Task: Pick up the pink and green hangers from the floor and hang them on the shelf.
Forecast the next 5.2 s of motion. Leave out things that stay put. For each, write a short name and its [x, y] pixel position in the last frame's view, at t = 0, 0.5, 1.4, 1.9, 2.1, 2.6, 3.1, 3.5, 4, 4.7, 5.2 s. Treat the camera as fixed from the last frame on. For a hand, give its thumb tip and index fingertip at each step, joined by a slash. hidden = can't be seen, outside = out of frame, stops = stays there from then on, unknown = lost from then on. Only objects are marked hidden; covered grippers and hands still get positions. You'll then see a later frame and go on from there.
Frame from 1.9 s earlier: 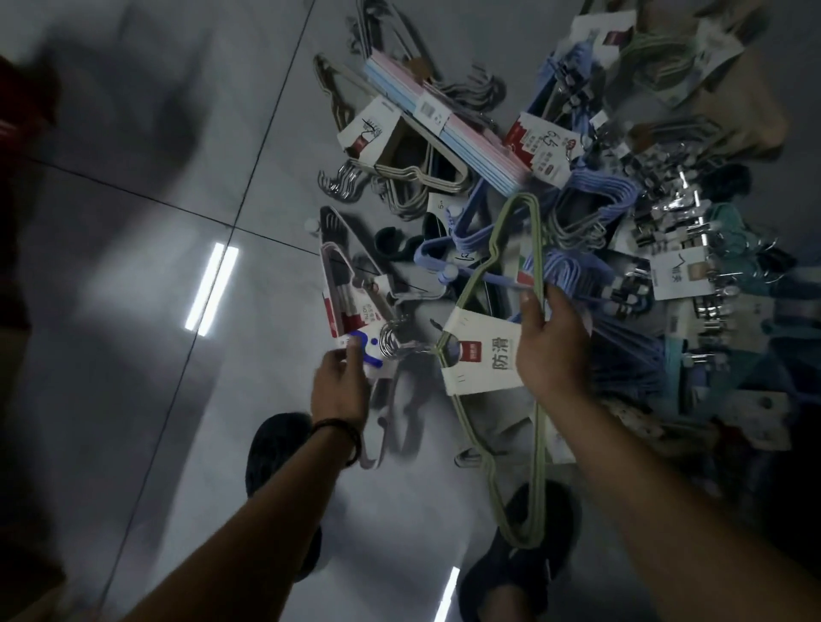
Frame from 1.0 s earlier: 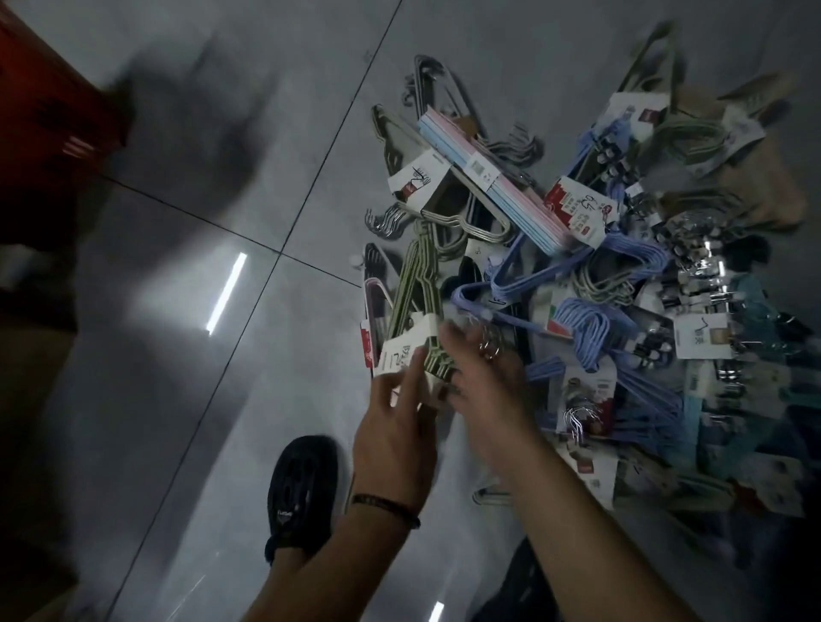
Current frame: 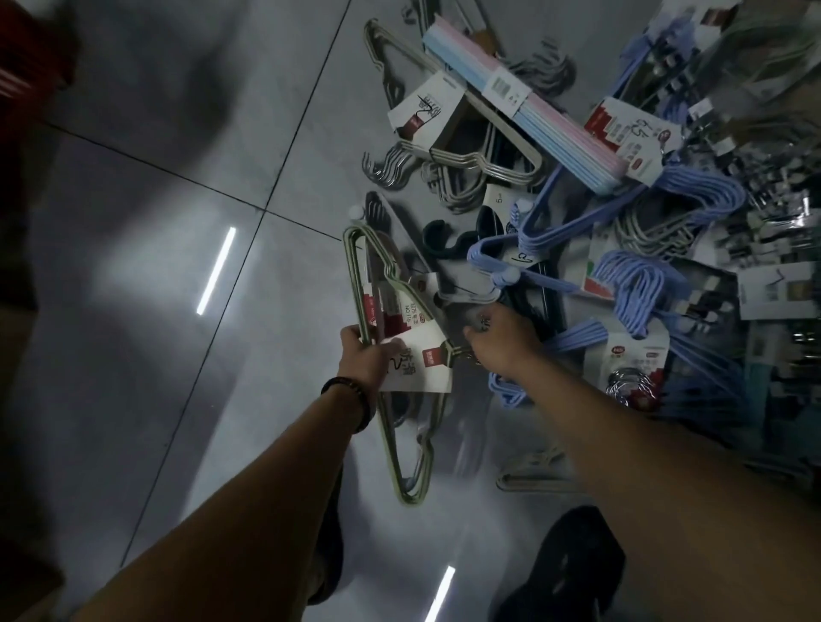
green hanger pack: [405, 360] [469, 416] hidden hidden hidden hidden hidden hidden hidden hidden hidden
left hand: [400, 346]/[376, 335] [460, 311]/[485, 327] unknown
right hand: [466, 327]/[475, 320] [683, 315]/[676, 309] unknown

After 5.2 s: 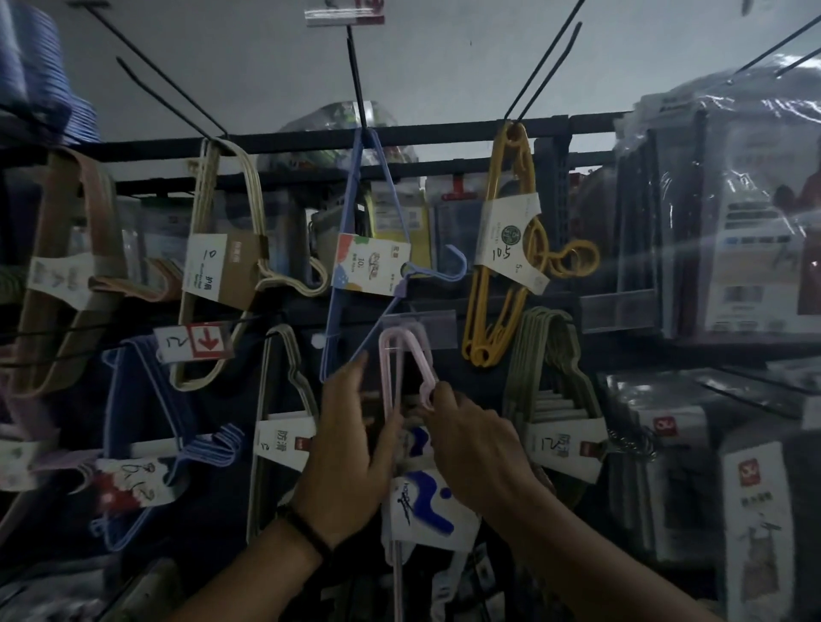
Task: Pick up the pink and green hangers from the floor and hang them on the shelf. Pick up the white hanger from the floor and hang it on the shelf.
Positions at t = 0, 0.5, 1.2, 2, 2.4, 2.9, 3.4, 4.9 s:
pink and pastel hanger pack: [423, 494] [428, 472] [430, 434] stops
left hand: [398, 408]/[372, 356] [409, 434]/[402, 377] [332, 583]/[323, 595] unknown
right hand: [435, 422]/[433, 387] [430, 383]/[440, 386] [357, 469]/[363, 454] unknown

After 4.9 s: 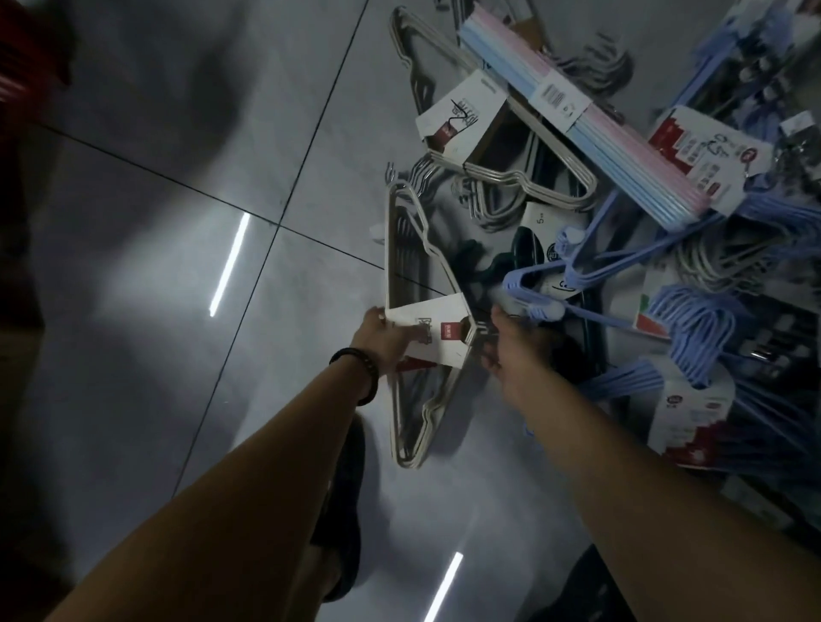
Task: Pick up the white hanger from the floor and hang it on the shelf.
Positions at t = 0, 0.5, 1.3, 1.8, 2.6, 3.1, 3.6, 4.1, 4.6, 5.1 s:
white hanger pack: [426, 330] [397, 376] hidden hidden hidden hidden hidden hidden hidden hidden
grey hanger pack with red label: [417, 359] [407, 411] hidden hidden hidden hidden hidden hidden hidden hidden
left hand: [428, 326]/[398, 318] [401, 369]/[403, 373] unknown
right hand: [489, 307]/[501, 322] [458, 349]/[459, 358] unknown

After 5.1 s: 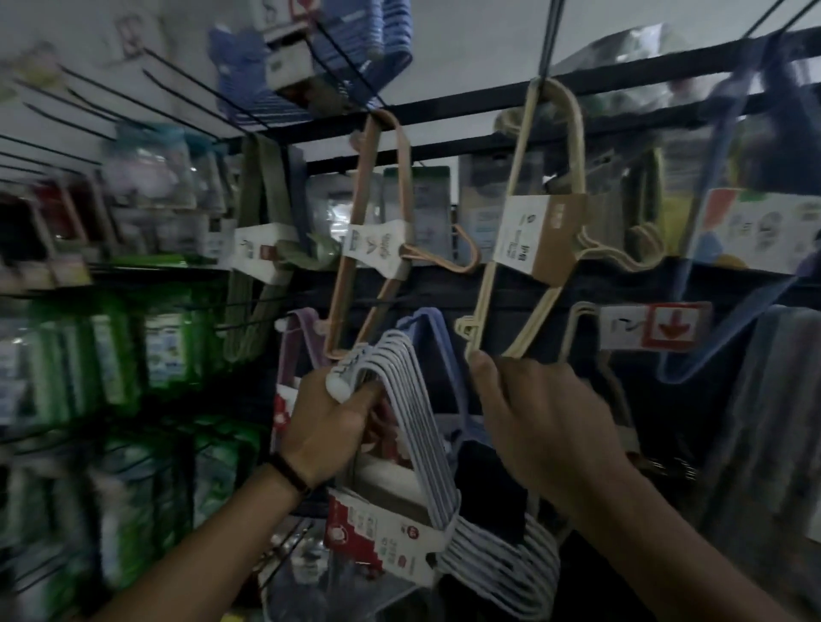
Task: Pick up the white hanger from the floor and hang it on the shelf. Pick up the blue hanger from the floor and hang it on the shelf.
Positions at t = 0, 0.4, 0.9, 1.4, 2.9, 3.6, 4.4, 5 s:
grey hanger pack with red label: [391, 507] [213, 503] [220, 456] [277, 420] hidden hidden hidden hidden
left hand: [387, 370]/[393, 386] [179, 347]/[197, 377] [188, 452]/[174, 380] [258, 431]/[267, 378] unknown
right hand: [468, 360]/[482, 396] [246, 410]/[247, 379] [253, 377]/[263, 359] [298, 369]/[311, 356] outside outside outside outside

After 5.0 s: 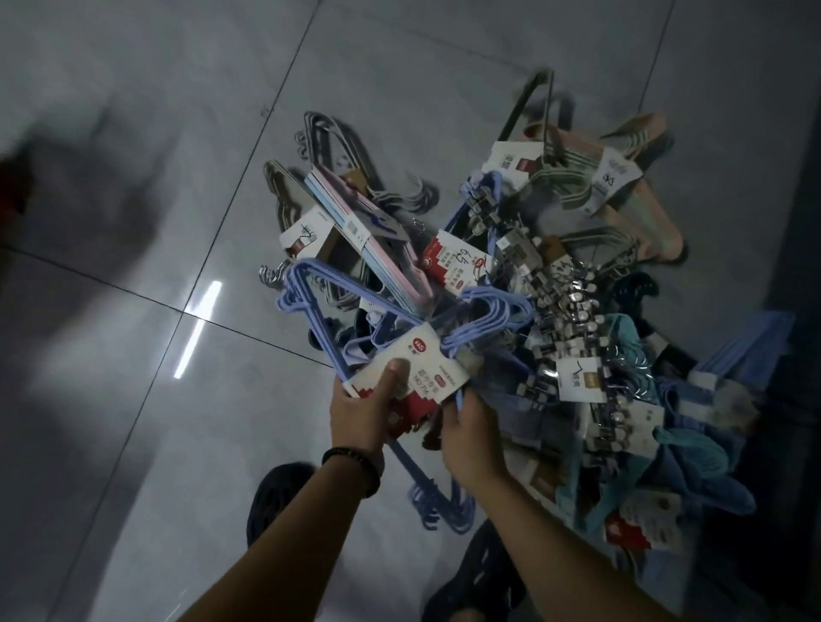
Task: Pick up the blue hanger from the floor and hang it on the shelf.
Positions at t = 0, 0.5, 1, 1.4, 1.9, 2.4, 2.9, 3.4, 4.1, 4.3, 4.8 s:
blue hanger pack with red label: [400, 382] [343, 357] [325, 373] [371, 397] [667, 457] hidden hidden hidden hidden hidden hidden
blue hanger pack marked 6.5: [457, 264] [458, 266] [478, 296] [609, 374] outside hidden hidden hidden hidden hidden hidden
left hand: [404, 365]/[384, 366] [340, 341]/[329, 331] [323, 343]/[332, 351] [378, 369]/[383, 369] [758, 204]/[704, 355] unknown
right hand: [446, 403]/[441, 386] [468, 337]/[476, 324] [494, 324]/[490, 322] [665, 411]/[640, 406] unknown

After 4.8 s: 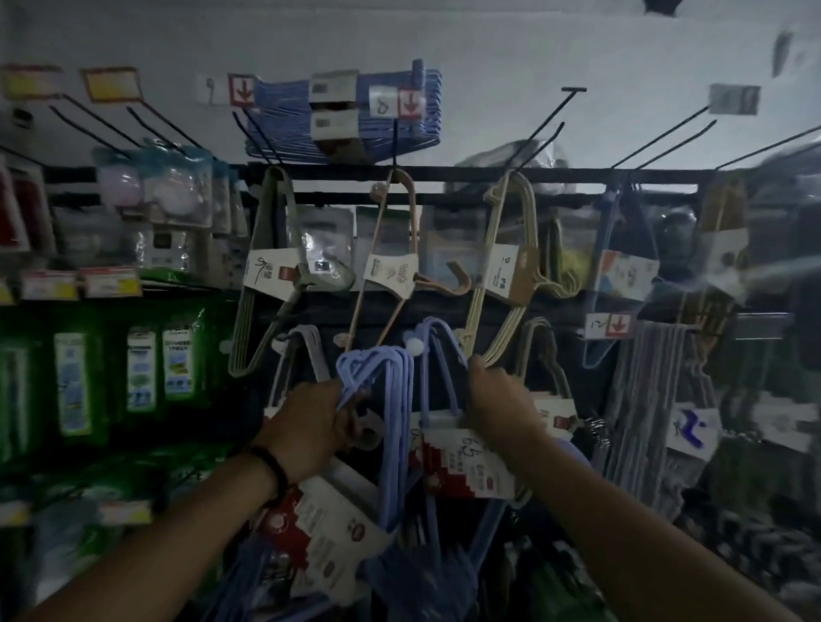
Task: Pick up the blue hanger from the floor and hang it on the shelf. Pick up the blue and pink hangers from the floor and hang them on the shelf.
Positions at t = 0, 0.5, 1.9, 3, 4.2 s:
blue hanger pack with red label: [336, 526] [394, 491] [442, 434] [441, 434] hidden
blue hanger pack marked 6.5: [464, 462] [441, 432] [438, 404] [438, 404] hidden
left hand: [346, 404]/[356, 414] [384, 384]/[393, 392] [441, 440]/[420, 378] [440, 458]/[424, 401] unknown
right hand: [471, 398]/[474, 374] [452, 374]/[454, 368] [455, 377]/[460, 379] [459, 385]/[462, 389] unknown

